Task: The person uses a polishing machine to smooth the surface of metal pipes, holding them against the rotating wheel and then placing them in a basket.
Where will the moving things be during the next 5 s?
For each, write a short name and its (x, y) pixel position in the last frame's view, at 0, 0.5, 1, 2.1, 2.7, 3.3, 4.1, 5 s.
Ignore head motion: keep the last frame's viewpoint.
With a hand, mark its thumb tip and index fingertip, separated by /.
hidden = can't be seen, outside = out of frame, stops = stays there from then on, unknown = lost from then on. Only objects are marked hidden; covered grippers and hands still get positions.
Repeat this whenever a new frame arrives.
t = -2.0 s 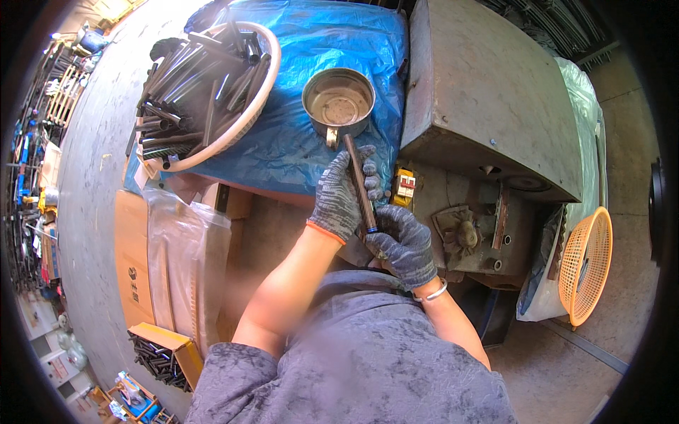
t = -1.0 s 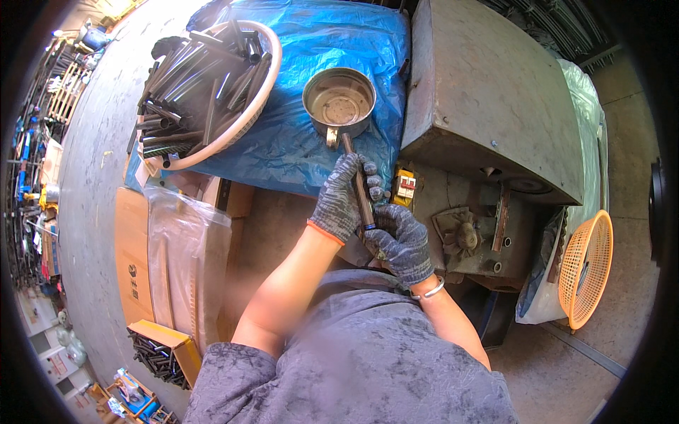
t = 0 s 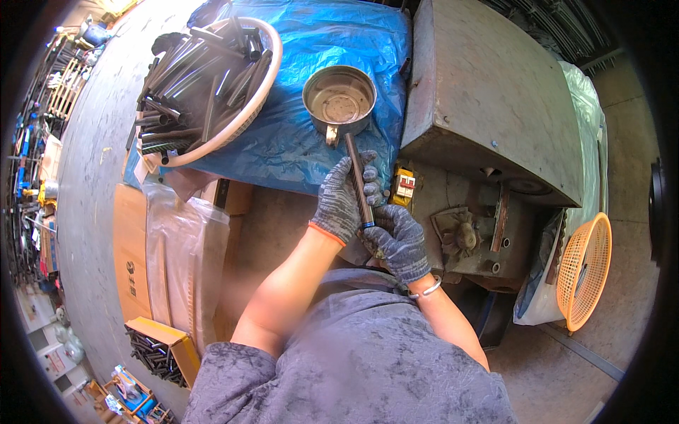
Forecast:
dark metal pipe: (359, 180) (359, 180) (356, 178) (444, 244) (488, 224) (487, 207) stops
left hand: (350, 157)/(369, 162) (353, 158)/(369, 166) (360, 161)/(356, 161) (435, 243)/(450, 233) (499, 240)/(492, 220) (488, 221)/(473, 208) (489, 220)/(474, 215) (491, 220)/(472, 209)
right hand: (370, 231)/(373, 212) (371, 228)/(374, 211) (373, 226)/(374, 210) (451, 259)/(463, 244) (477, 258)/(480, 252) (488, 237)/(491, 235) (488, 235)/(493, 227) (489, 234)/(493, 225)

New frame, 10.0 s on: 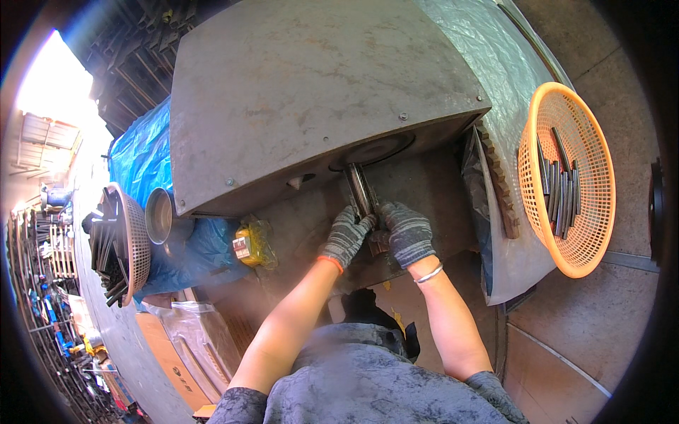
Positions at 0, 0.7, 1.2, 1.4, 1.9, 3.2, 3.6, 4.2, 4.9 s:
dark metal pipe: (362, 194) (361, 194) (362, 195) (362, 198) (380, 216) (383, 189) (382, 190) (372, 235) (354, 233)
left hand: (371, 216)/(366, 214) (372, 216)/(366, 212) (372, 216)/(365, 211) (369, 211)/(356, 205) (382, 203)/(385, 202) (381, 165)/(388, 173) (381, 163)/(387, 170) (365, 211)/(370, 194) (359, 245)/(358, 216)
right hand: (377, 232)/(382, 212) (377, 232)/(384, 210) (378, 227)/(378, 208) (374, 228)/(375, 212) (388, 249)/(383, 242) (387, 209)/(384, 205) (391, 203)/(384, 202) (387, 266)/(384, 260) (371, 269)/(373, 254)

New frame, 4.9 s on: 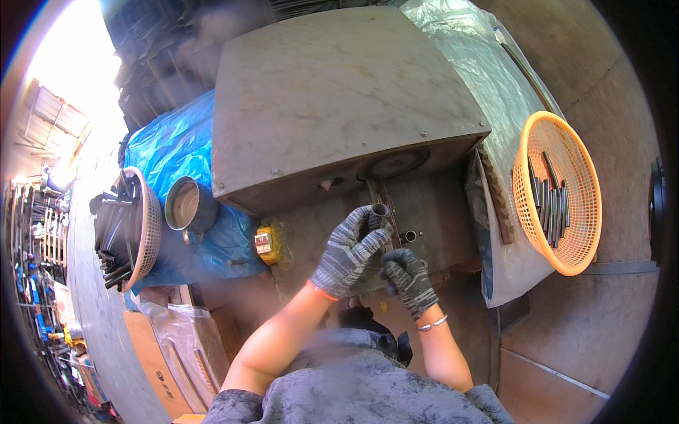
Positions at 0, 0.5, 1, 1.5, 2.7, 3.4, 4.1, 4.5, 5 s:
dark metal pipe: (381, 225) (367, 233) (349, 230) (345, 222) (351, 227) (356, 228) (356, 228) (363, 229) (392, 237)
small black and blue plug: hidden (407, 232) (409, 254) (389, 264) (366, 274) (359, 273) (358, 276) (362, 276) (387, 282)
left hand: (385, 235)/(384, 212) (369, 246)/(377, 220) (365, 245)/(383, 226) (325, 192)/(341, 186) (345, 198)/(360, 200) (347, 201)/(369, 202) (348, 202)/(373, 202) (356, 205)/(379, 207) (387, 223)/(405, 220)
right hand: (386, 268)/(388, 255) (406, 247)/(410, 220) (396, 263)/(403, 240) (371, 270)/(385, 245) (358, 281)/(371, 256) (353, 280)/(366, 260) (354, 285)/(370, 261) (359, 282)/(373, 261) (383, 287)/(400, 270)

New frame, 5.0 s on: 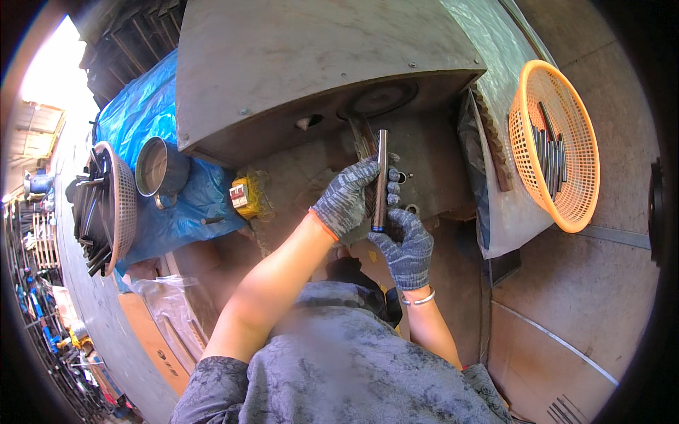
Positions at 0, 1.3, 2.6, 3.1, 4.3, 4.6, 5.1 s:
dark metal pipe: (381, 179) (370, 180) (368, 173) (392, 216) hidden hidden hidden
dark metal pipe: hidden hidden hidden hidden hidden (109, 220) (100, 231)
left hand: (375, 162)/(395, 159) (383, 176)/(381, 160) (374, 165)/(371, 157) (389, 227)/(397, 205) (120, 230)/(107, 227) (115, 228)/(106, 225) (109, 244)/(108, 228)
right hand: (373, 235)/(391, 216) (367, 231)/(378, 213) (368, 227)/(372, 210) (400, 228)/(403, 215) (240, 232)/(243, 219) (243, 242)/(246, 224) (194, 220)/(194, 216)

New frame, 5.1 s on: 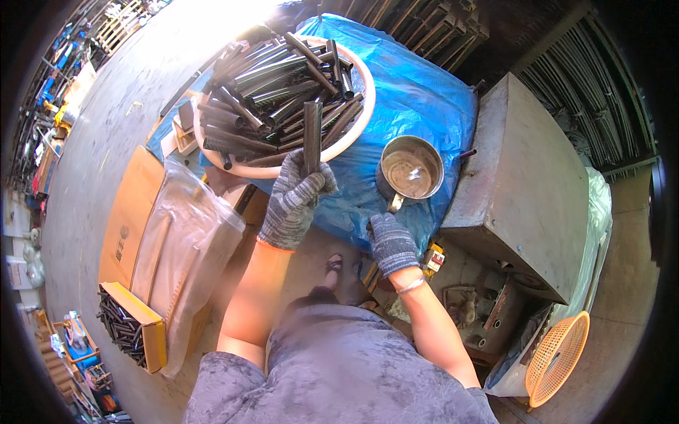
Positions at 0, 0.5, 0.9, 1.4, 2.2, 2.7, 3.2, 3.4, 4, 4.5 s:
dark metal pipe: (312, 143) (302, 160) (359, 199) (436, 180) (491, 298) (491, 305) (493, 291) stops
left hand: (319, 175)/(320, 152) (305, 193)/(304, 170) (351, 220)/(353, 191) (367, 239)/(366, 218) (493, 305)/(497, 295) (489, 300)/(480, 283) (488, 306)/(482, 295) stops
right hand: (375, 231)/(375, 226) (342, 209)/(337, 196) (383, 186)/(388, 163) (434, 184)/(439, 168) (484, 331)/(497, 321) (480, 329)/(487, 327) (482, 317)/(492, 312) (483, 315)/(494, 309) (476, 315)/(483, 311) (477, 313)/(482, 308)

